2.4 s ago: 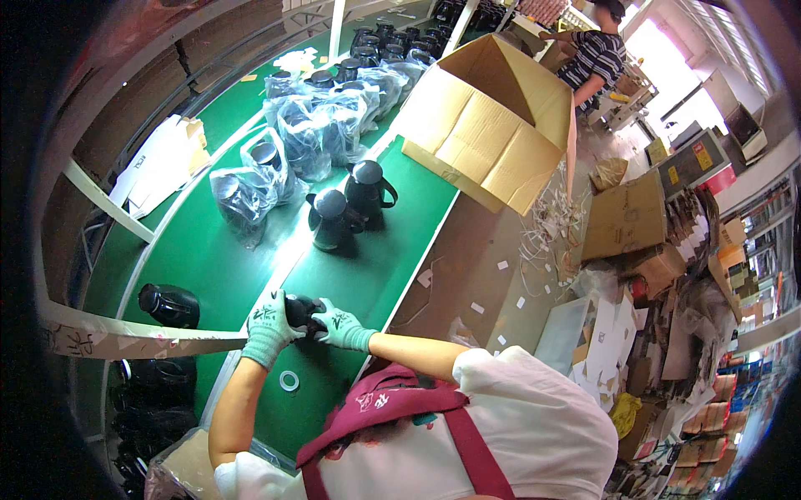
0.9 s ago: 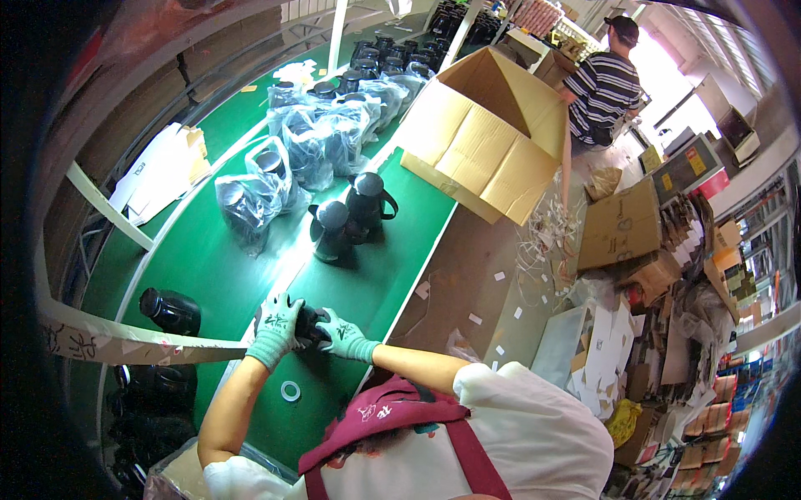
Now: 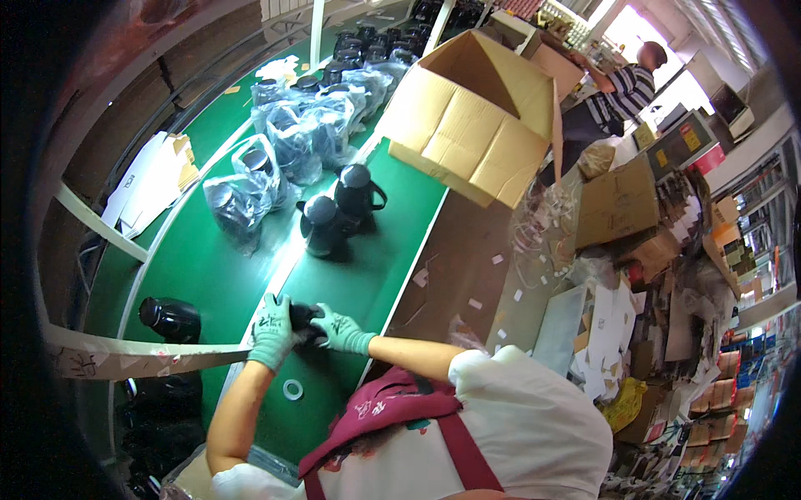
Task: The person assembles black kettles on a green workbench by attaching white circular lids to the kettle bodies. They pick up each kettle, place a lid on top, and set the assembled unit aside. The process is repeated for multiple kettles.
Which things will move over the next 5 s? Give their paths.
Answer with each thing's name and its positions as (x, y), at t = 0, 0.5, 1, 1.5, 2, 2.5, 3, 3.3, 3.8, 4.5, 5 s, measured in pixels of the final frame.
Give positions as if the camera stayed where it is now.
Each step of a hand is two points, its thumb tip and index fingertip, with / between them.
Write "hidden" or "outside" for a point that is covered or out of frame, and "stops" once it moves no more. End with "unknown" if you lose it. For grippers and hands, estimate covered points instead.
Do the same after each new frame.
black kettle: (303, 322) (303, 322) (303, 336) (307, 334) (314, 267) (291, 286) stops
round black and white lid: hidden hidden hidden hidden hidden hidden (150, 305) (148, 315) (158, 330) (161, 312) (163, 313)
left hand: (302, 339)/(284, 304) (303, 332)/(285, 292) (297, 347)/(287, 312) (304, 347)/(308, 315) outside (158, 466)/(140, 466) (175, 302)/(165, 305) (196, 306)/(190, 302) (198, 310)/(183, 307) (206, 313)/(205, 314) (205, 312)/(198, 314)
right hand: (318, 345)/(309, 324) (317, 343)/(309, 323) (322, 343)/(314, 326) (329, 321)/(315, 314) (335, 273)/(331, 258) (265, 258)/(258, 231) (173, 306)/(155, 296) (172, 301)/(153, 289) (187, 306)/(162, 315) (185, 305)/(166, 291) (173, 312)/(172, 275)

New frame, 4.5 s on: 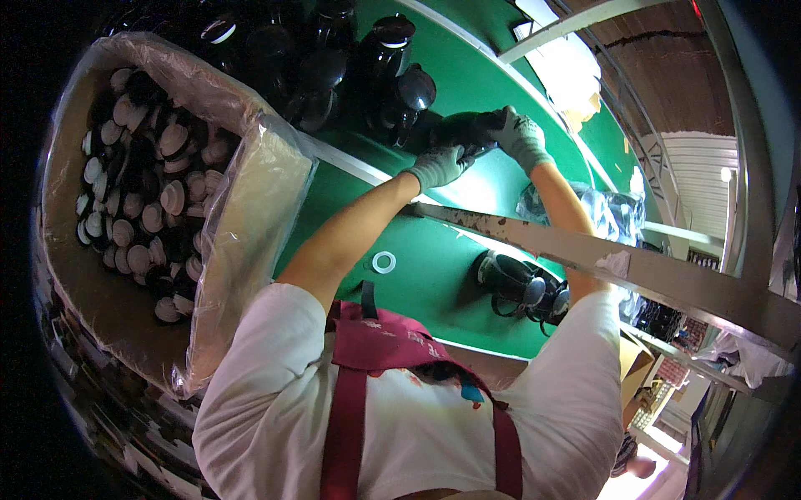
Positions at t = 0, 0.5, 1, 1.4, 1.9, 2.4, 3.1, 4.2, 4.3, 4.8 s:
black kettle: (469, 132) (468, 134) (456, 167) stops
black kettle: (405, 104) (405, 104) (396, 106) (419, 108) (427, 110) (432, 109) stops
round black and white lid: (501, 126) (499, 128) (483, 167) stops
left hand: (471, 162)/(461, 149) (475, 164)/(466, 146) (423, 146)/(391, 121) (425, 140)/(411, 115) (428, 141)/(415, 118) (432, 141)/(419, 122) (439, 145)/(424, 126) (291, 223)/(280, 209) (283, 222)/(275, 209) (208, 191)/(211, 181)
right hand: (484, 139)/(494, 107) (476, 118)/(511, 121) (415, 113)/(417, 66) (440, 120)/(426, 76) (447, 110)/(447, 65) (453, 113)/(460, 82) (432, 108)/(457, 79) (439, 248)/(457, 231) (374, 244)/(390, 216) (187, 144)/(218, 106)

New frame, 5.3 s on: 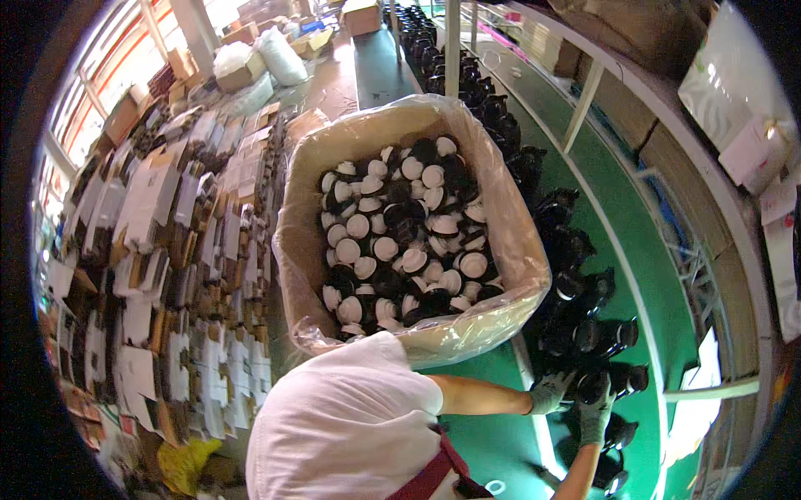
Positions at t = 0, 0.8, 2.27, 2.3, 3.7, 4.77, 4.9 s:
black kettle: (626, 379) (626, 379) (626, 379) (626, 379) (617, 402) (625, 405) (625, 405)
black kettle: (579, 385) (580, 387) (583, 386) (584, 386) (601, 394) stops
left hand: (564, 405)/(576, 373) (560, 390)/(571, 370) (555, 398)/(570, 371) (556, 398)/(571, 372) (598, 419)/(600, 389) (601, 412)/(607, 404) (596, 424)/(603, 410)
right hand: (578, 395)/(608, 371) (580, 403)/(595, 370) (573, 390)/(609, 372) (574, 389)/(610, 373) (611, 405)/(633, 391) (618, 387)/(635, 401) (626, 387)/(639, 405)

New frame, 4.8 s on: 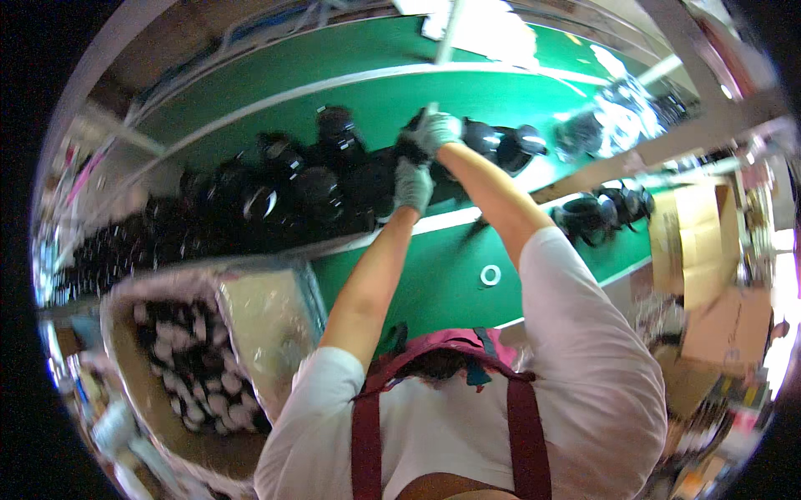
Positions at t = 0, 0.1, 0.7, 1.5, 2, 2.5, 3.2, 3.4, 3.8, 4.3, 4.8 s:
black kettle: (417, 140) (420, 140) (443, 119) stops
black kettle: (369, 185) (369, 185) (370, 206) (452, 163) stops
black kettle: (317, 197) (317, 197) (317, 197) (354, 194) (362, 195) (356, 191) (364, 188) (366, 188) (366, 191) (393, 199) (392, 181)
black kettle: (338, 135) (338, 135) (338, 135) (338, 135) (338, 135) (338, 135) (338, 135) (338, 135) (338, 135) (338, 135) (339, 169)
left hand: (428, 158)/(422, 148) (440, 168)/(426, 156) (363, 200)/(357, 198) (384, 206)/(358, 213) (383, 204)/(358, 203) (378, 210)/(354, 205) (383, 212)/(359, 209) (386, 212)/(364, 209) (386, 210)/(370, 212) (357, 188)/(354, 189) (359, 196)/(347, 183)
right hand: (402, 135)/(433, 112) (406, 125)/(441, 108) (400, 200)/(368, 169) (368, 199)/(344, 157) (393, 193)/(350, 176) (375, 184)/(347, 154) (362, 186)/(363, 144) (364, 200)/(357, 153) (360, 201)/(360, 161) (393, 198)/(412, 160) (391, 161)/(417, 129)

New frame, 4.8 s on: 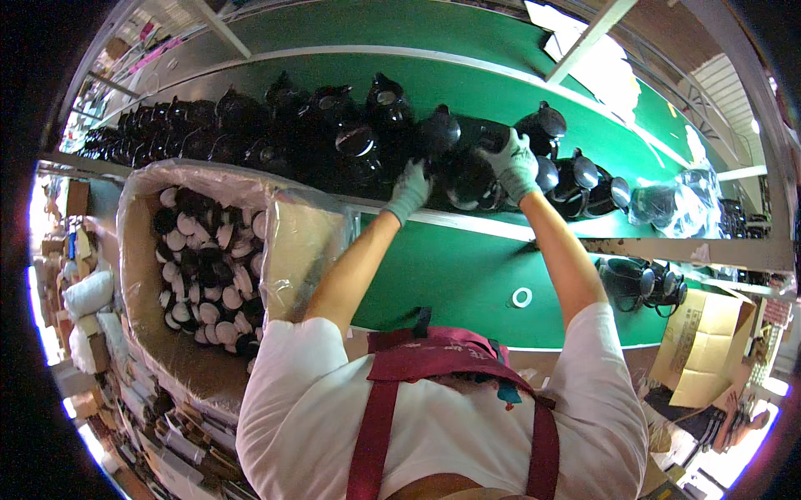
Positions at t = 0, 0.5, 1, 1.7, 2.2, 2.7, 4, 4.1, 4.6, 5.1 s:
black kettle: (476, 172) (493, 149) (507, 122) stops
black kettle: (432, 140) (436, 159) (462, 169) (456, 177) (464, 176) (466, 175) (465, 177) (470, 175) (495, 194) (474, 185)
left hand: (436, 173)/(429, 156) (426, 202)/(415, 182) (441, 203)/(439, 186) (440, 208)/(434, 187) (463, 207)/(460, 195) (470, 209)/(458, 200) (476, 210)/(461, 203) (477, 208)/(462, 202) (480, 216)/(475, 210) (485, 210)/(476, 206)
right hand: (483, 154)/(517, 135) (486, 127)/(519, 115) (483, 118)/(513, 100) (454, 181)/(457, 130) (470, 178)/(466, 151) (486, 172)/(481, 133) (479, 185)/(478, 138) (480, 168)/(496, 130) (494, 178)/(482, 146) (500, 195)/(482, 150)

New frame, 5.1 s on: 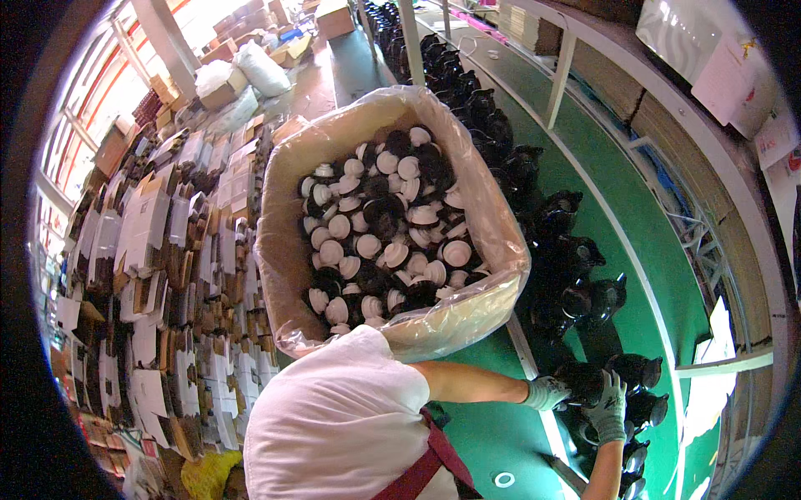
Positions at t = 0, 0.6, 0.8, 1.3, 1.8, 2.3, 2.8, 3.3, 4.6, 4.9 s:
black kettle: (581, 385) (593, 383) (593, 379) (587, 392) (599, 391) (616, 397) (616, 397) (616, 397) (616, 397) hidden
black kettle: (562, 309) (562, 309) (562, 309) (562, 309) (562, 309) (572, 331) (574, 356) (574, 333) (582, 369) (596, 360)
left hand: (563, 404)/(562, 396) (565, 402)/(559, 390) (557, 404)/(559, 392) (551, 382)/(559, 371) (557, 398)/(561, 381) (564, 364)/(559, 351) (549, 350)/(552, 346) (542, 342)/(541, 331) (559, 382)/(560, 371) (603, 331)/(597, 326)
right hand: (583, 407)/(608, 370) (603, 385)/(626, 366) (585, 390)/(609, 373) (587, 368)/(622, 378) (588, 396)/(619, 381) (574, 350)/(607, 313) (560, 352)/(589, 320) (573, 330)/(582, 318) (575, 367)/(612, 363) (602, 354)/(631, 354)

